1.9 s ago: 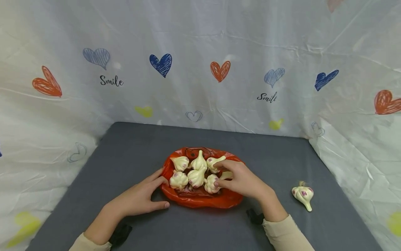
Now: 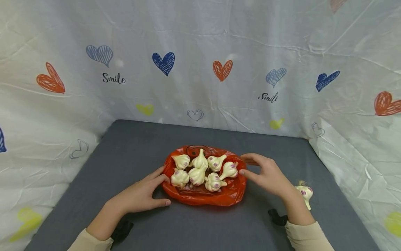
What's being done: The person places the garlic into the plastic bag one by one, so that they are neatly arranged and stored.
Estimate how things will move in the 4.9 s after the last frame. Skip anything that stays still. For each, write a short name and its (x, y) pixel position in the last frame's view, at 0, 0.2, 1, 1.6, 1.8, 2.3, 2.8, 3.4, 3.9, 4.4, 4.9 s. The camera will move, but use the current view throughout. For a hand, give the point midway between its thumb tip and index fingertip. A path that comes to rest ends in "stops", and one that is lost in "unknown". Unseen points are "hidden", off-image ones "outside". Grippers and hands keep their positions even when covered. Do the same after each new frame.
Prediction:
right hand: (239, 165) (241, 166) (255, 170) (264, 173) (267, 173) (272, 177) (281, 178) (290, 181) (296, 186) (299, 191) (302, 189)

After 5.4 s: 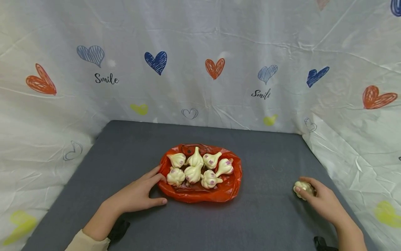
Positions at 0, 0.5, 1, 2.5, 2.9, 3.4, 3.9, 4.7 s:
white garlic bulb with purple marks: (303, 189) (302, 189) (302, 188) (292, 170) (285, 169) (274, 163) (266, 163) (246, 161)
right hand: (297, 182) (294, 185) (293, 185) (284, 170) (278, 169) (268, 164) (260, 164) (241, 163)

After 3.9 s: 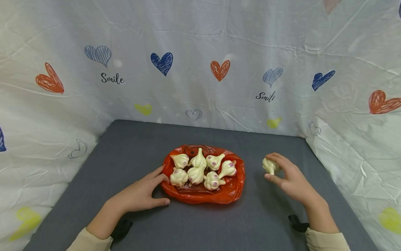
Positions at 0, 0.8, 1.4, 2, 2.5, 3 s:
white garlic bulb with purple marks: (270, 165) (250, 163) (238, 168) (231, 171) (230, 171) (227, 178)
right hand: (264, 166) (244, 165) (233, 170) (225, 174) (223, 176) (220, 180)

